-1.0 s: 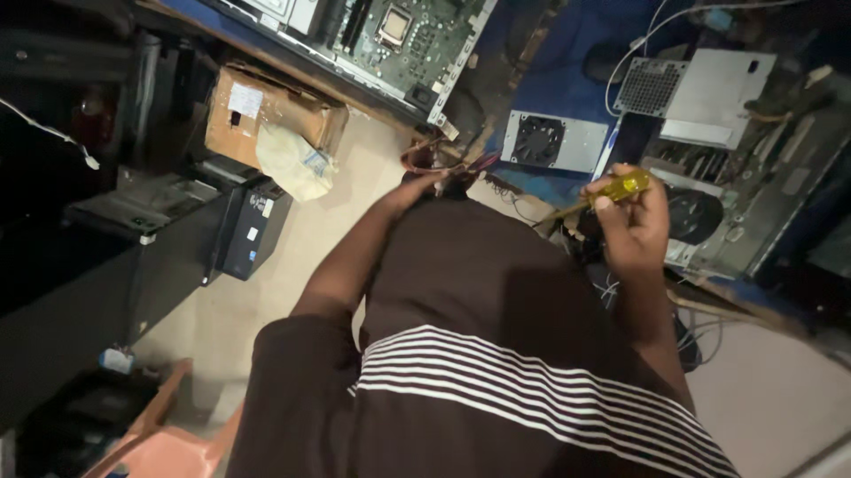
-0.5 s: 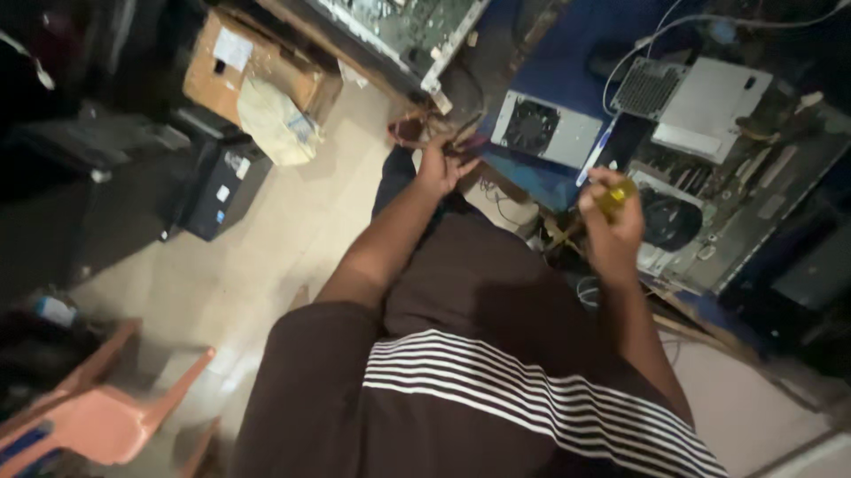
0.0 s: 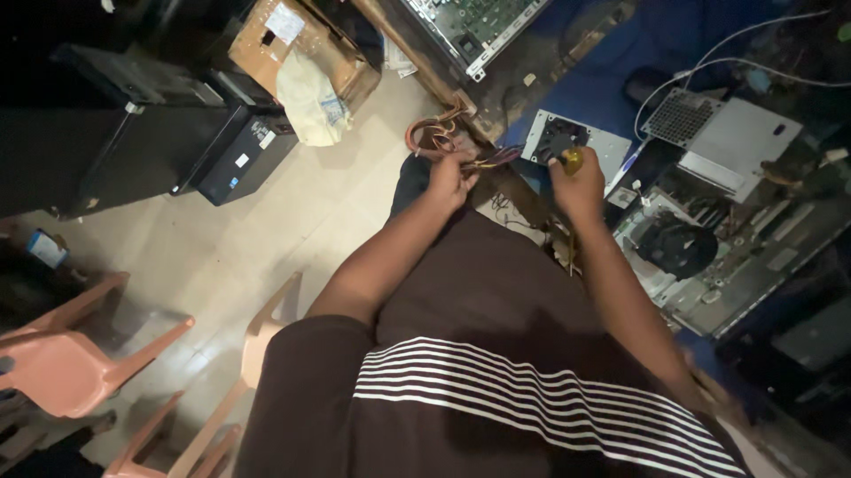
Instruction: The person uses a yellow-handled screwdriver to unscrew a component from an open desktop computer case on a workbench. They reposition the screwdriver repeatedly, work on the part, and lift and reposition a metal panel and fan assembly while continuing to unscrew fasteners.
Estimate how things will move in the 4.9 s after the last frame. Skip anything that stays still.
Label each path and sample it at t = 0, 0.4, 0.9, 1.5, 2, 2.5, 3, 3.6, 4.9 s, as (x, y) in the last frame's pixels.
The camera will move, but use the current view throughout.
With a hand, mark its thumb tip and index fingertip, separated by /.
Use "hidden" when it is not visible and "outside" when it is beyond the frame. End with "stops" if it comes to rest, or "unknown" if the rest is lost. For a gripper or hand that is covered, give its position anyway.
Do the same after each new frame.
yellow-handled screwdriver: (570, 163) (567, 163) (569, 180) (559, 207) (546, 251) (543, 277) (562, 300) (576, 293) (614, 116)
silver power supply with black fan: (577, 143) (577, 143) (577, 143) (577, 143) (569, 140) (561, 141) (553, 139) (549, 141) (557, 126)
bundle of colored power supply wires: (443, 139) (460, 152) (539, 80) (596, 23) (601, 12) stops
left hand: (473, 148)/(466, 139) (475, 162)/(471, 147) (498, 85)/(514, 62) (574, 44)/outside (515, 158)/(569, 112) (509, 134)/(557, 112) (513, 162)/(560, 127) (517, 163)/(559, 131) unknown
right hand: (553, 161)/(569, 155) (548, 163)/(565, 154) (545, 165)/(549, 163) (547, 188)/(548, 187) (550, 227)/(548, 226) (560, 272)/(556, 287) (582, 318)/(570, 305) (607, 335)/(591, 313) (570, 187)/(560, 179)

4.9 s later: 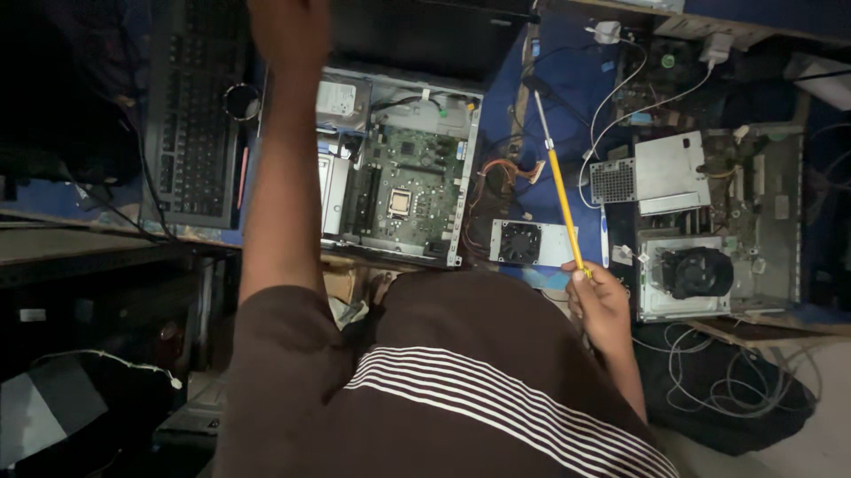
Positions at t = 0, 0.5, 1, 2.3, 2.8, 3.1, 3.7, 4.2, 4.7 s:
yellow-handled screwdriver: (565, 206) (588, 210) (581, 222) (528, 241) (525, 243) (524, 245) (523, 262) (602, 289) (596, 254)
right hand: (577, 275)/(564, 271) (592, 280)/(581, 274) (589, 287)/(579, 280) (563, 300)/(551, 293) (562, 301)/(549, 296) (562, 300)/(547, 298) (571, 310)/(559, 308) (717, 324)/(693, 327) (632, 262)/(642, 259)

